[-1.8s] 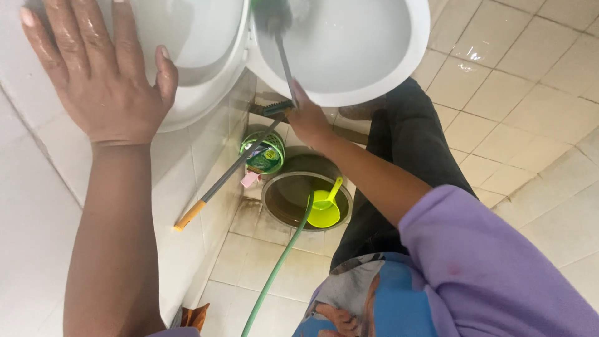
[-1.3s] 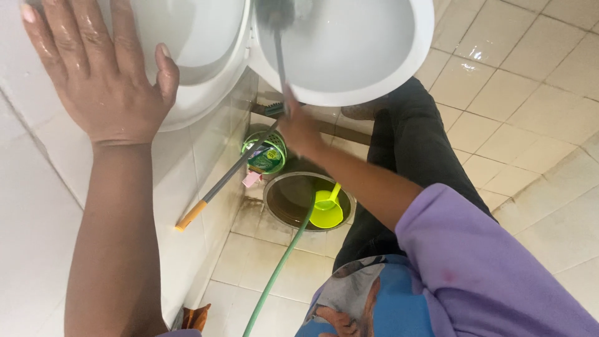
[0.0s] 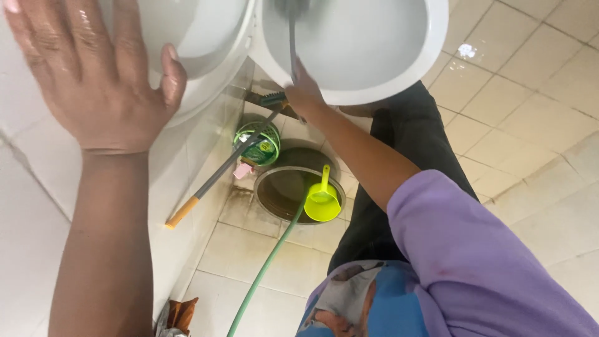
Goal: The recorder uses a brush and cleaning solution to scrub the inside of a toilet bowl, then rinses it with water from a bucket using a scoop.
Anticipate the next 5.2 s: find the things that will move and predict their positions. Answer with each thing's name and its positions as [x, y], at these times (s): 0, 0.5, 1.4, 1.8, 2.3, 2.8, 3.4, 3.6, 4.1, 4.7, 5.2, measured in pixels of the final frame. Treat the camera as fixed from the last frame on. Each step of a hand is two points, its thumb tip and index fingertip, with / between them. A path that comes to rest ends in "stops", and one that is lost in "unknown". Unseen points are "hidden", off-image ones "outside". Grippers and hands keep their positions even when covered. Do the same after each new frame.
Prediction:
toilet brush with green and grey bristles: [292, 28] [345, 28] [360, 69] [315, 40] [298, 10] outside outside outside outside outside [270, 14]
left hand: [144, 67]/[118, 7] [137, 71]/[116, 19] [140, 65]/[134, 47] [138, 73]/[118, 36] [130, 75]/[95, 22] [113, 68]/[67, 8] [104, 53]/outside [101, 54]/[52, 5] [86, 47]/outside [85, 47]/outside [80, 52]/outside
right hand: [295, 92]/[303, 62] [378, 68]/[368, 45] [391, 114]/[386, 92] [336, 75]/[332, 60] [303, 45]/[304, 32] outside outside outside [308, 10]/[316, 2] outside [287, 60]/[288, 35]

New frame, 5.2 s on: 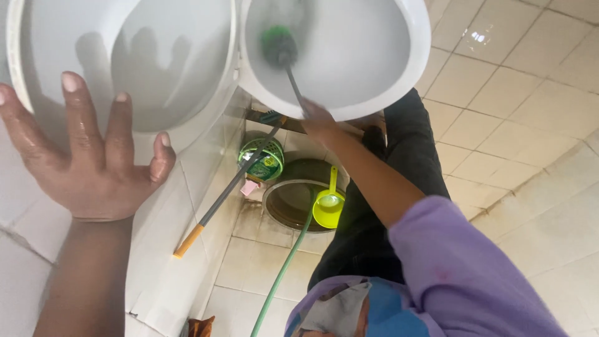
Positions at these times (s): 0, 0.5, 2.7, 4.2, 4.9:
toilet brush with green and grey bristles: [289, 75] [330, 90] [375, 93] [299, 91] [293, 123]
left hand: [142, 147]/[107, 105] [146, 144]/[109, 106] [175, 146]/[167, 146] [169, 182]/[141, 150] [159, 183]/[130, 152]
right hand: [305, 115]/[305, 92] [355, 125]/[350, 102] [414, 136]/[408, 113] [322, 122]/[319, 113] [315, 158]/[312, 142]

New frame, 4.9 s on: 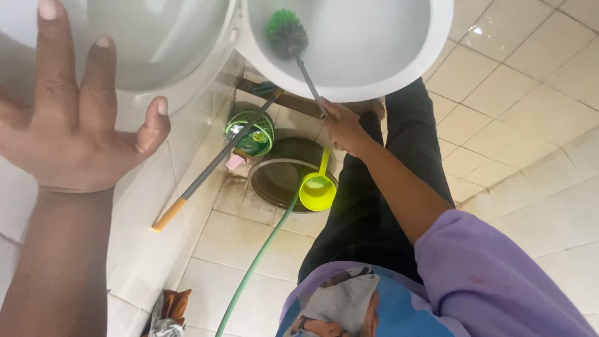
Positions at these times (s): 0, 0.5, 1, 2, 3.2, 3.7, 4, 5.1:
toilet brush with green and grey bristles: [302, 68] [300, 56] [351, 3] outside [297, 62] [331, 72] [313, 74] [350, 76]
left hand: [136, 108]/[92, 57] [144, 103]/[85, 46] [136, 102]/[83, 51] [124, 106]/[66, 53] [117, 105]/[58, 53] [119, 111]/[66, 59] [128, 107]/[75, 53] [134, 106]/[84, 55]
right hand: [323, 113]/[320, 96] [315, 98]/[315, 82] [338, 60]/[345, 40] [306, 64]/[312, 44] [324, 121]/[320, 98] [354, 114]/[348, 102] [343, 122]/[338, 96] [365, 119]/[367, 104]

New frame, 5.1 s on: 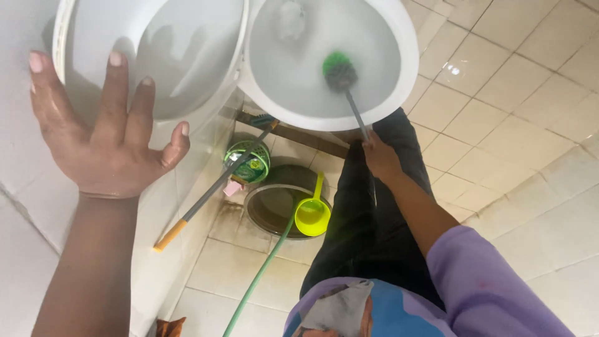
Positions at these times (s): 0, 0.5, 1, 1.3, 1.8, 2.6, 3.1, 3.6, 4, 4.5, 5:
toilet brush with green and grey bristles: [351, 100] [347, 35] [325, 34] [317, 53] [312, 82] [292, 86] [264, 100] [334, 87] [290, 9] [274, 9] [281, 54]
left hand: [171, 127]/[134, 87] [162, 129]/[118, 85] [163, 140]/[119, 99] [168, 149]/[125, 105] unknown
right hand: [367, 138]/[368, 125] [351, 87]/[351, 77] [331, 80]/[333, 69] [330, 94]/[330, 85] [344, 114]/[342, 98] [322, 113]/[322, 94] [286, 123]/[286, 98] [375, 109]/[360, 92] [320, 2]/outside outside [306, 54]/[294, 53]

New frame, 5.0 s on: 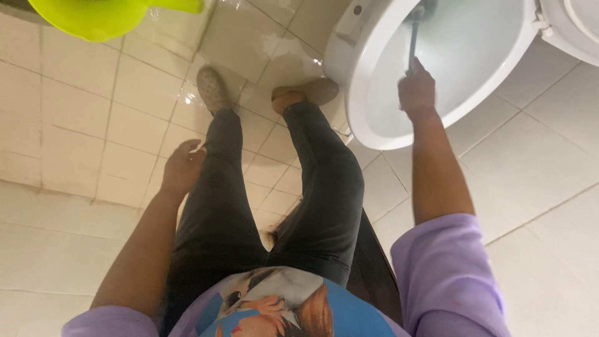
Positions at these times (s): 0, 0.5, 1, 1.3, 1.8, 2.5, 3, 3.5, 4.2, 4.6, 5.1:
toilet brush with green and grey bristles: [415, 32] [391, 64] [383, 83] [388, 108] [386, 123] [388, 110] [396, 101] [393, 106] [458, 61] [405, 134] [420, 68]
neon yellow plastic water scoop: [95, 13] [95, 13] [95, 13] [95, 13] [95, 13] [95, 13] outside outside [333, 25] [459, 9] [394, 89]
left hand: [202, 148]/[196, 140] [195, 153]/[189, 147] [195, 147]/[191, 139] [183, 143]/[178, 135] [178, 141]/[173, 134] [190, 65]/[179, 62] outside [81, 8]/[71, 8] [289, 83]/[285, 73] [378, 54]/[369, 46] [337, 131]/[328, 106]
right hand: [413, 80]/[412, 55] [380, 132]/[393, 104] [366, 155]/[379, 134] [383, 173]/[394, 152] [386, 185]/[394, 167] [383, 168]/[390, 150] [391, 158]/[400, 140] [384, 164]/[394, 144] [433, 109]/[439, 88] [390, 182]/[398, 163] [396, 114]/[398, 104]

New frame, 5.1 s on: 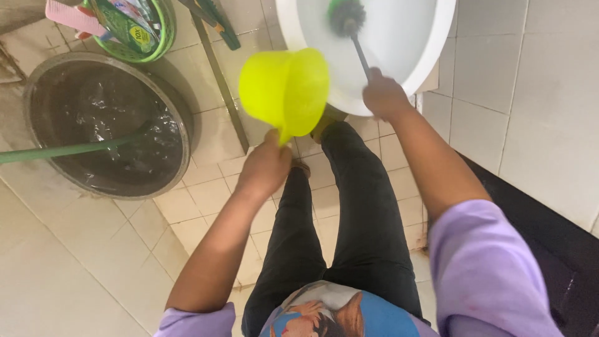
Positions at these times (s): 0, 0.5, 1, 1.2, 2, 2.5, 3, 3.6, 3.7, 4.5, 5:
toilet brush with green and grey bristles: [357, 43] [368, 54] [379, 63] [327, 48] [337, 103] [344, 97] [358, 106] [369, 102] [373, 102] [419, 134] [416, 133]
neon yellow plastic water scoop: [285, 94] [342, 42] [183, 59] [173, 118] [107, 165] [97, 155] [126, 170] [219, 74] [219, 83] outside outside
left hand: [284, 146]/[275, 134] [303, 115]/[304, 87] [222, 125]/[203, 107] [206, 161]/[191, 153] [150, 194]/[139, 191] [132, 168]/[128, 173] [141, 203]/[151, 203] [224, 114]/[212, 103] [227, 125]/[217, 119] [273, 4]/[264, 6] [212, 10]/[212, 0]
right hand: [369, 89]/[371, 79] [358, 89]/[360, 80] [406, 114]/[402, 86] [349, 116]/[353, 94] [375, 145]/[378, 125] [371, 148]/[376, 131] [375, 163]/[380, 144] [383, 170]/[391, 150] [389, 175]/[396, 154] [405, 206]/[415, 187] [405, 205]/[413, 184]

